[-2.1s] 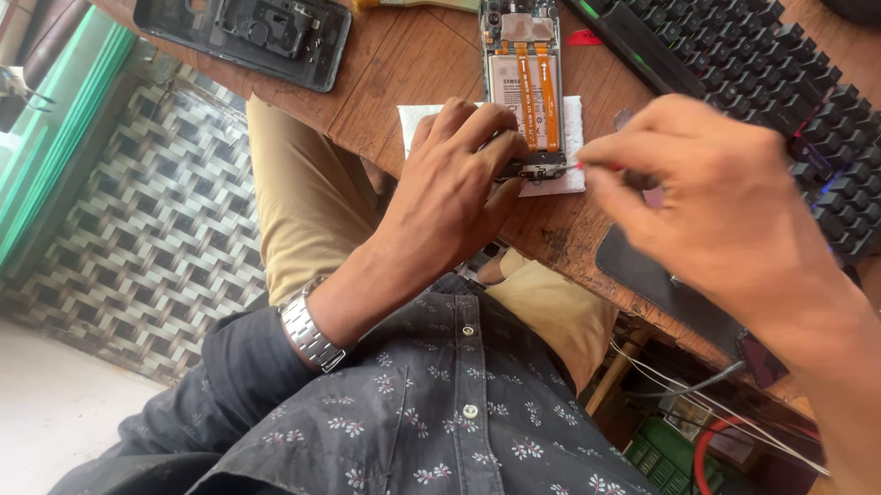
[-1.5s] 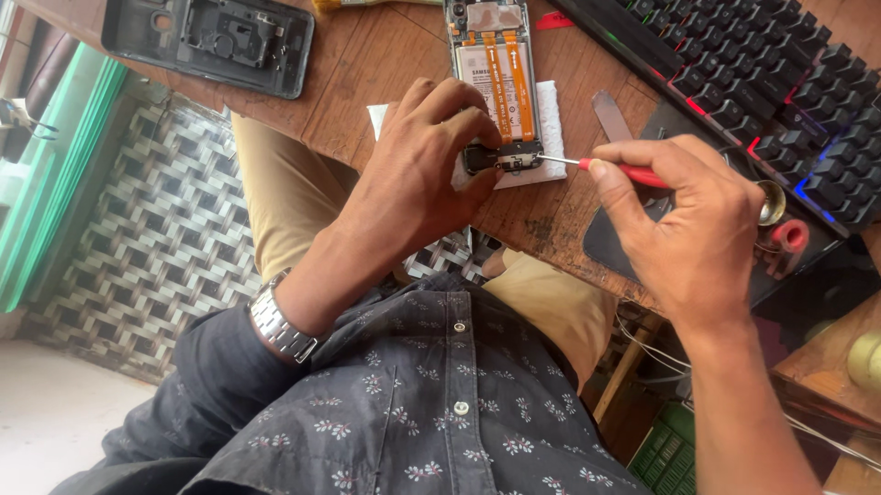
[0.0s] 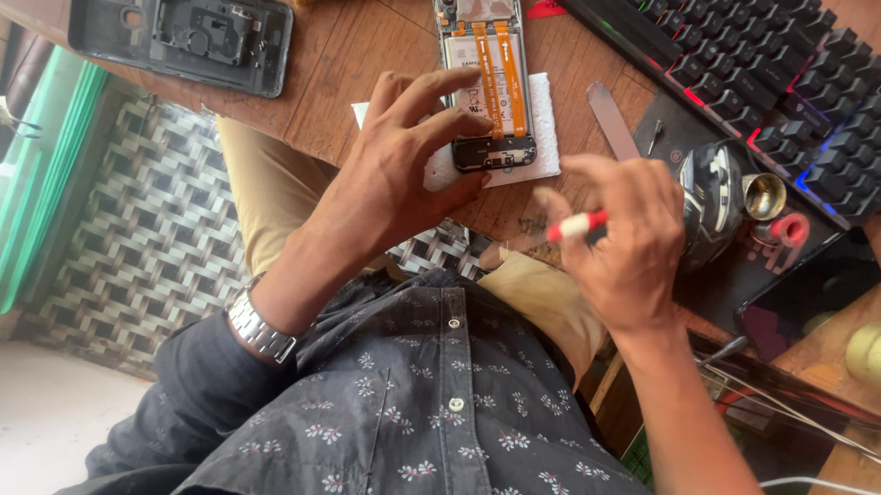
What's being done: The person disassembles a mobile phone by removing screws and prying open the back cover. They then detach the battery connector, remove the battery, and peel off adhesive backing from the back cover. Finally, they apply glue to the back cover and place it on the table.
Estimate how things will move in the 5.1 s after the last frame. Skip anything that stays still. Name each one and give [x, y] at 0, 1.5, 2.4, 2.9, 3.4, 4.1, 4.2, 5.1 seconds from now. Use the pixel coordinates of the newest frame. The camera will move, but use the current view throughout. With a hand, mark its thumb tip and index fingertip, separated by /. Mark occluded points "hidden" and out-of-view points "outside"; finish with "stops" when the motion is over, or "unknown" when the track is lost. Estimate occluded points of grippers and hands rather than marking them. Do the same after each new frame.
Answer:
opened smartphone with orange flex cables: [486, 71] [507, 71] [508, 62] [507, 61] [508, 69] [514, 81] stops
red and white screwdriver: [573, 227] [682, 126] [684, 76] stops
flat metal pry tool: [613, 124] [613, 124] [613, 124] [648, 84] [584, 107] [566, 110] [568, 108] [583, 118]
left hand: [478, 180]/[485, 129] [490, 182]/[498, 142] [499, 173]/[497, 138] [498, 169]/[496, 133] [494, 180]/[493, 140] [496, 186]/[498, 149] stops
right hand: [542, 194]/[571, 170] [672, 127]/[713, 86] [623, 150]/[650, 114] [656, 133]/[667, 112] [580, 163]/[589, 130] [570, 168]/[579, 146] [569, 171]/[576, 149] [575, 167]/[569, 149]

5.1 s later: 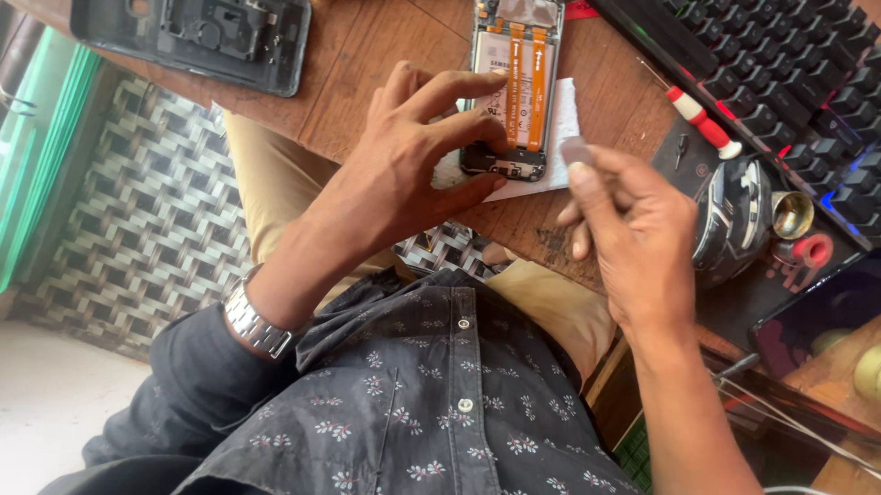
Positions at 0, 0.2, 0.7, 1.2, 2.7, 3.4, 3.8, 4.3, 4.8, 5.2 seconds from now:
opened smartphone with orange flex cables: [513, 80] [513, 81] [515, 83] [516, 63] outside [528, 91] [578, 66] [551, 89] [537, 98] [604, 56]
flat metal pry tool: [577, 155] [595, 228] [578, 201] hidden hidden [524, 211] [533, 207] [544, 203] [539, 208] [666, 166]
small black phone speaker cover: [504, 164] [505, 163] [508, 166] [526, 151] hidden hidden hidden hidden hidden hidden
left hand: [491, 185]/[494, 145] [487, 196]/[508, 138] [470, 189]/[482, 46] [469, 199]/[447, 75] [459, 195]/[473, 91] [450, 199]/[467, 90] stops
right hand: [572, 171]/[567, 150] [562, 200]/[563, 164] [557, 182]/[582, 157] [492, 43]/[579, 6] [618, 20]/[673, 17] [558, 126]/[589, 106] [632, 85]/[662, 83] [584, 113]/[617, 97] [581, 117]/[612, 105] [639, 80]/[689, 100]

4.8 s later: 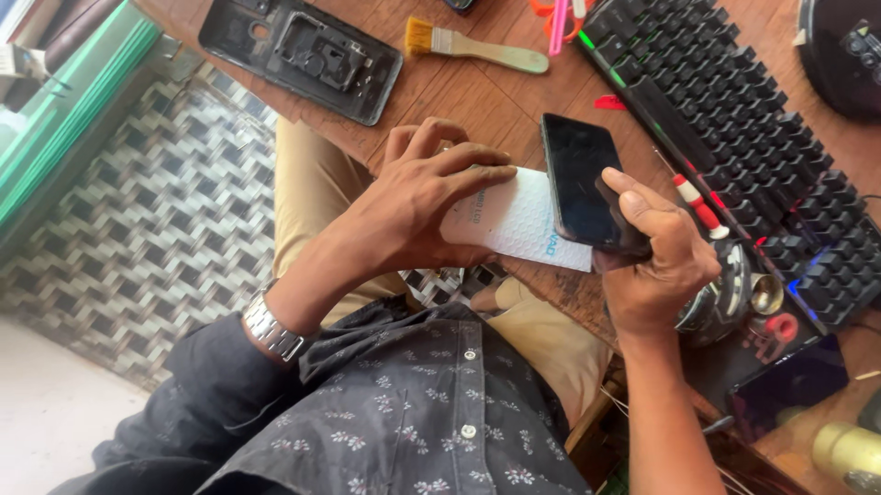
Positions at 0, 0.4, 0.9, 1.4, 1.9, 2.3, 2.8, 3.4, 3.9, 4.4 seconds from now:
opened smartphone with orange flex cables: [589, 184] [641, 163] [724, 149] [664, 166] [693, 170] [704, 170] [730, 173] [717, 177] stops
flat metal pry tool: [606, 261] [691, 244] [810, 220] [766, 221] [781, 242] [785, 252] [811, 251] [797, 257] [797, 265] [785, 266]
small black phone speaker cover: hidden hidden [614, 141] [574, 177] [589, 167] [593, 177] [620, 168] [611, 170] [616, 160] [616, 152]
left hand: [477, 258]/[507, 175] [479, 258]/[509, 174] [481, 258]/[515, 175] [535, 204]/[534, 161] [553, 169]/[553, 151] [597, 148]/[594, 135] [553, 123]/[552, 119] [596, 154]/[587, 151] [600, 154]/[589, 152] [599, 150]/[588, 142]
right hand: [602, 206]/[634, 200] [651, 185]/[688, 206] [752, 165]/[766, 164] [706, 176]/[712, 177] [717, 188]/[728, 196] [719, 194]/[734, 204] [748, 186]/[764, 193] [740, 196]/[756, 204] [735, 193]/[750, 200] [727, 189]/[734, 209]

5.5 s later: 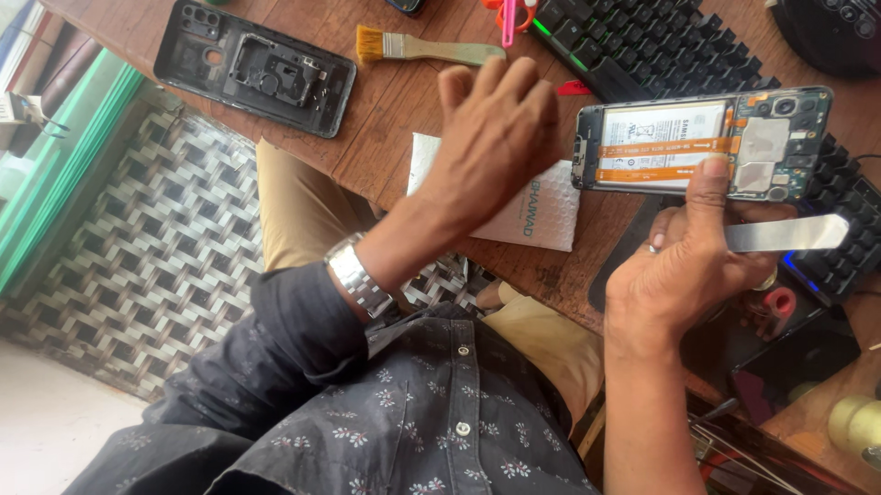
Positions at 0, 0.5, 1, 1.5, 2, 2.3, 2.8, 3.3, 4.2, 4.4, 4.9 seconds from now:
opened smartphone with orange flex cables: [698, 144] [698, 150] [692, 149] [683, 148] [684, 151] [687, 153] [690, 154] [700, 153] [717, 138] [721, 141] [722, 146]
flat metal pry tool: [779, 235] [780, 239] [770, 242] [759, 240] [762, 241] [769, 241] [774, 238] [786, 245] [795, 237] stops
small black phone speaker cover: [586, 148] [589, 154] [582, 163] [578, 169] [580, 173] [582, 164] [586, 164] [591, 159] [601, 124] [605, 125] [610, 125]
left hand: [549, 113]/[542, 111] [549, 114]/[543, 106] [583, 128]/[576, 116] [574, 127]/[568, 120] [577, 136]/[570, 122] [553, 108]/[550, 107] [517, 112]/[515, 96] [568, 160]/[563, 151] [586, 150]/[575, 133] stops
right hand: [719, 161]/[725, 179] [718, 166]/[724, 189] [704, 165]/[722, 186] [696, 169]/[711, 195] [699, 168]/[712, 202] [706, 171]/[720, 201] [712, 170]/[720, 199] [726, 169]/[731, 201] [725, 154]/[748, 161] [726, 158]/[747, 161] [732, 163]/[755, 162]

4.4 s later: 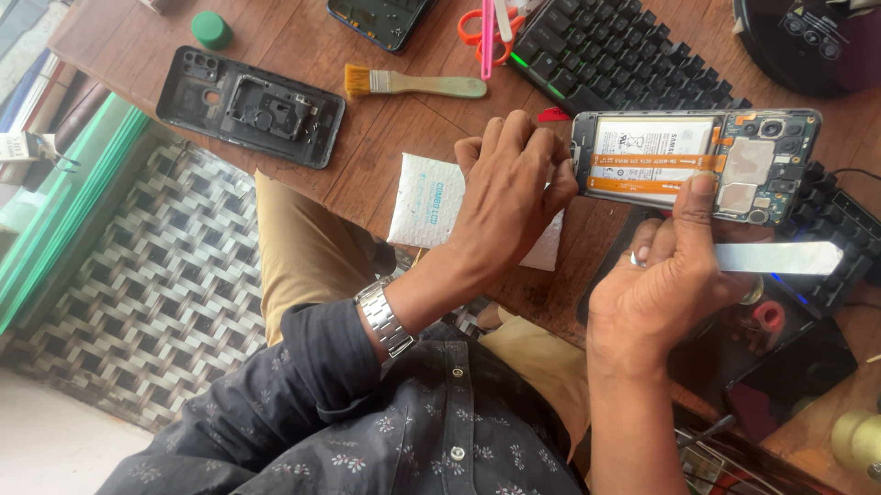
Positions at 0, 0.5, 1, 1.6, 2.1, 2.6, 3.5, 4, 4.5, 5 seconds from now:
opened smartphone with orange flex cables: [692, 164] [695, 168] [693, 167] [716, 161] [739, 169] [713, 165] [510, 178] [534, 181] [551, 206] [540, 192]
flat metal pry tool: [771, 258] [769, 260] [770, 257] [787, 273] [811, 279] [818, 264] [583, 294] [591, 302] [599, 310] [608, 318]
small black phone speaker cover: [582, 150] [587, 150] [588, 153] [597, 149] [617, 160] [593, 185] [525, 245] [568, 239] [572, 253] [567, 247]
left hand: [567, 171]/[557, 157] [568, 171]/[561, 156] [564, 170]/[563, 154] [585, 172]/[573, 155] [505, 143]/[504, 134] [520, 130]/[510, 123] [490, 196]/[487, 173] [525, 161]/[535, 157] [538, 167]/[561, 190] [535, 168]/[529, 179]
right hand: [698, 180]/[719, 183] [705, 185]/[727, 183] [718, 181]/[720, 191] [731, 184]/[750, 190] [747, 191]/[781, 201] [745, 187]/[751, 214] [569, 276]/[553, 231] [581, 254]/[598, 231] [595, 246]/[604, 225] [590, 262]/[592, 236]

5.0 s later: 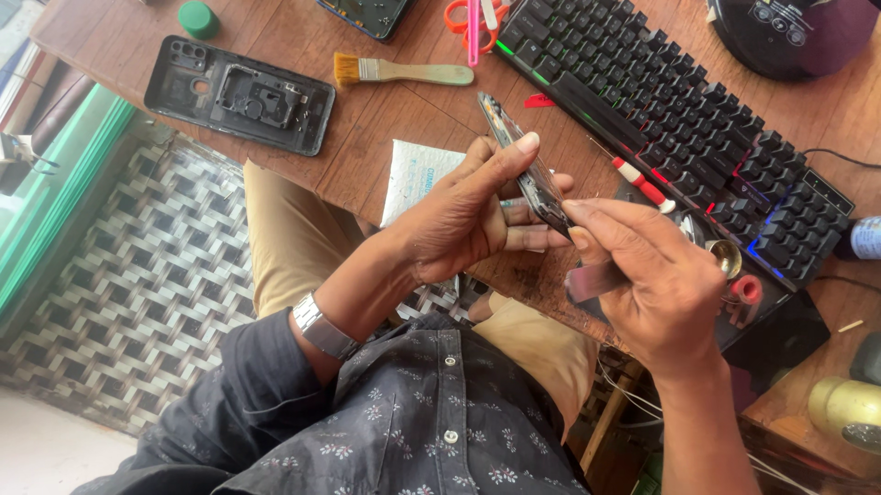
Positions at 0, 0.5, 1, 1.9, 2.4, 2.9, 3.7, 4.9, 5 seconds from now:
opened smartphone with orange flex cables: [527, 168] [528, 171] [540, 170] [468, 127] [470, 132] [475, 132] [477, 133] stops
flat metal pry tool: [595, 281] [573, 307] [593, 267] [623, 211] [493, 231] [476, 243] [487, 250] [579, 197] [582, 194]
small black phone speaker cover: [553, 219] [554, 223] [591, 206] [579, 189] [579, 189] [579, 189] [579, 189] hidden hidden
left hand: [522, 143]/[516, 157] [529, 155]/[520, 159] [536, 173]/[536, 149] [450, 144]/[451, 87] [458, 154]/[451, 94] [466, 159]/[452, 90] [470, 162]/[453, 91] [474, 182]/[457, 97] [478, 185]/[459, 96]
right hand: [576, 229]/[577, 203] [579, 235]/[581, 210] [622, 208]/[623, 200] [600, 178]/[612, 180] [494, 221]/[491, 186] [492, 221]/[493, 192] [498, 224]/[496, 195] [549, 167]/[559, 176] [551, 169]/[560, 174]

